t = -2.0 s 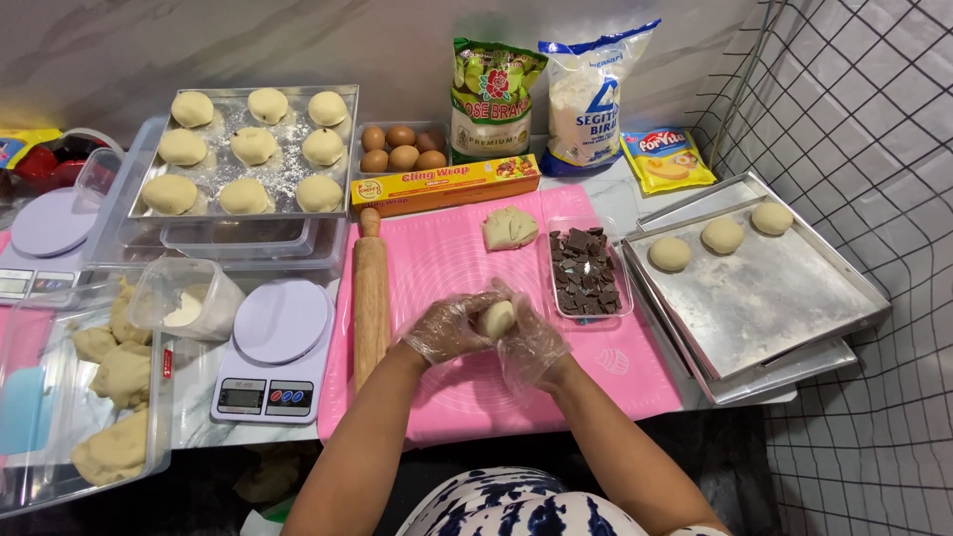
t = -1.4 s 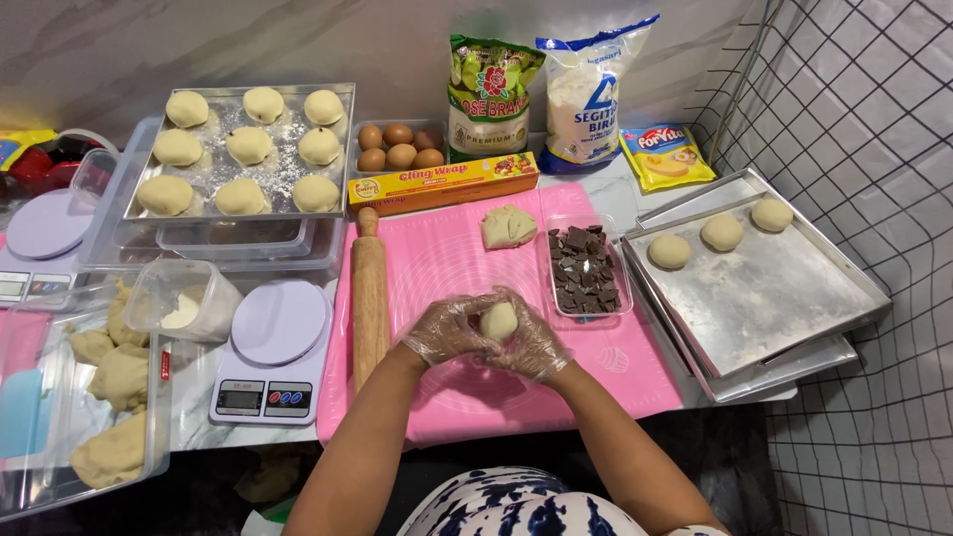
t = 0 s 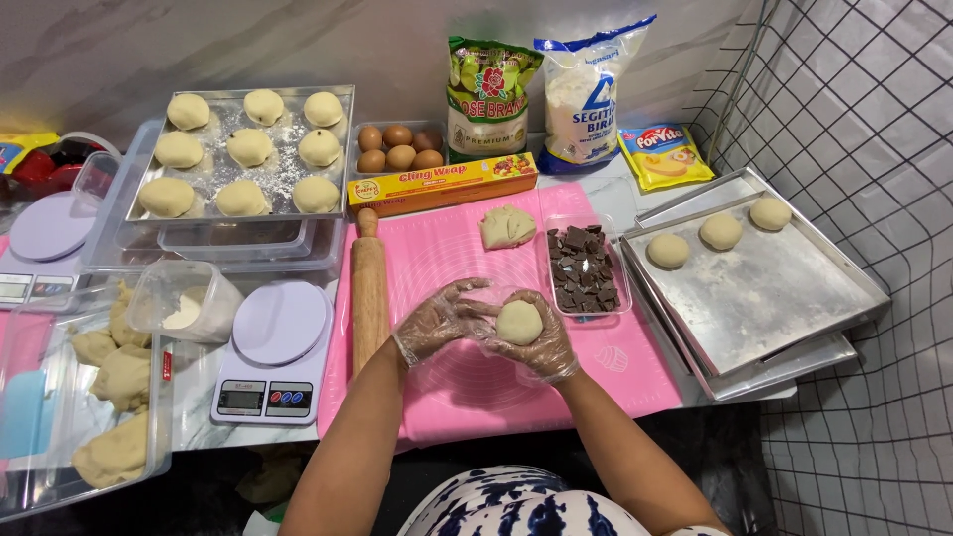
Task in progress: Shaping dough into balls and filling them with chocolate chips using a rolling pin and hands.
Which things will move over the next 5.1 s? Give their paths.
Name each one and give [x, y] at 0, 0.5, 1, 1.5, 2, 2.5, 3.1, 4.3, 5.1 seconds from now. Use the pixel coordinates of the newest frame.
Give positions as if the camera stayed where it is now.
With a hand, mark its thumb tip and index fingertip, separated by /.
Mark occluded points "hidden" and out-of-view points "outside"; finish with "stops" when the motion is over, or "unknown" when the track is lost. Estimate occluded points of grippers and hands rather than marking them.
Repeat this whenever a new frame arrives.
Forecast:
round dough ball: [518, 322] [507, 332] [512, 338] [507, 340] [509, 335] [506, 332] [517, 323] hidden [505, 329]
left hand: [475, 327]/[488, 278] [483, 335]/[487, 311] [489, 340]/[485, 323] [490, 344]/[489, 313] [491, 345]/[489, 312] [487, 343]/[485, 312] [470, 317]/[465, 303] [456, 305]/[451, 297] [453, 305]/[448, 295]
right hand: [489, 345]/[510, 299] [471, 359]/[489, 309] [482, 357]/[490, 318] [485, 360]/[499, 320] [485, 358]/[490, 324] [484, 354]/[494, 318] [493, 344]/[509, 314] [493, 322]/[489, 294] [488, 302]/[484, 274]

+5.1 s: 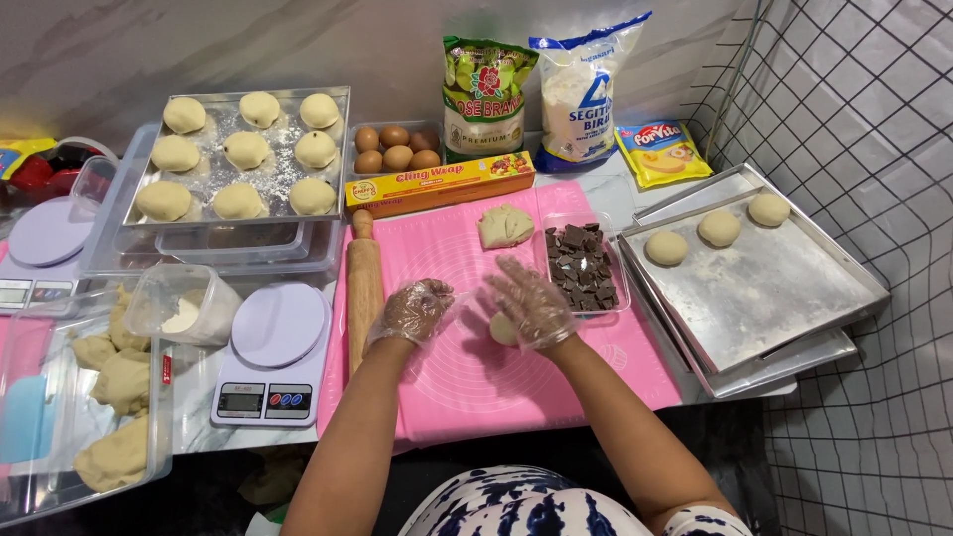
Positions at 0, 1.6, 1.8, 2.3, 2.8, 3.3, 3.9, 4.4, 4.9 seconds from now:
left hand: [452, 304]/[447, 294] [402, 292]/[424, 269] [402, 291]/[426, 270] [401, 294]/[423, 272] [396, 295]/[411, 272] [442, 290]/[436, 288] stops
right hand: [487, 301]/[482, 272] [521, 291]/[506, 286] [511, 304]/[506, 285] [489, 361]/[481, 338] [475, 337]/[474, 316] [449, 330]/[450, 298] [434, 397]/[425, 357] [497, 383]/[482, 349] [460, 343]/[460, 301]

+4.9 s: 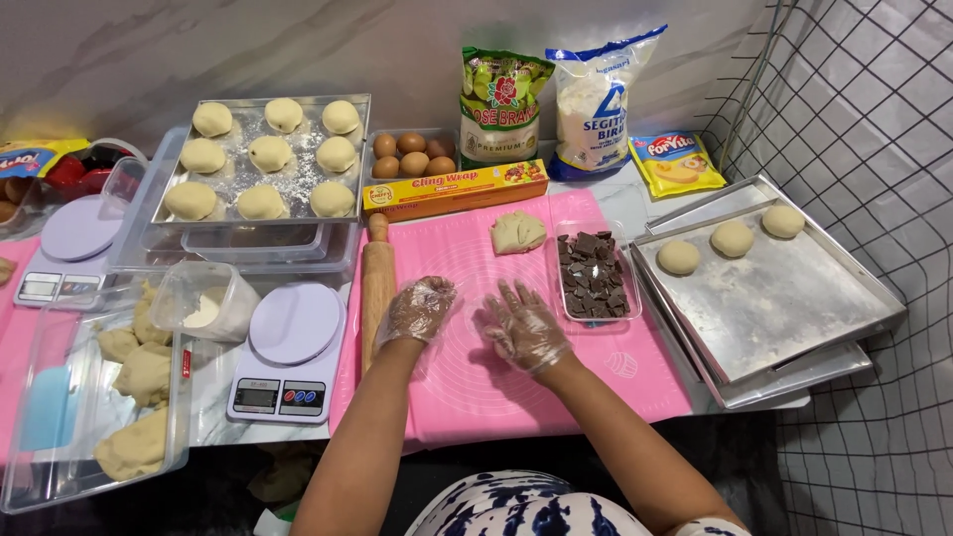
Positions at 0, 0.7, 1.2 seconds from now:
left hand: [455, 288]/[451, 286] [455, 292]/[449, 288] [513, 338]/[510, 296]
right hand: [471, 346]/[472, 306] [457, 366]/[455, 316] [539, 305]/[583, 281]

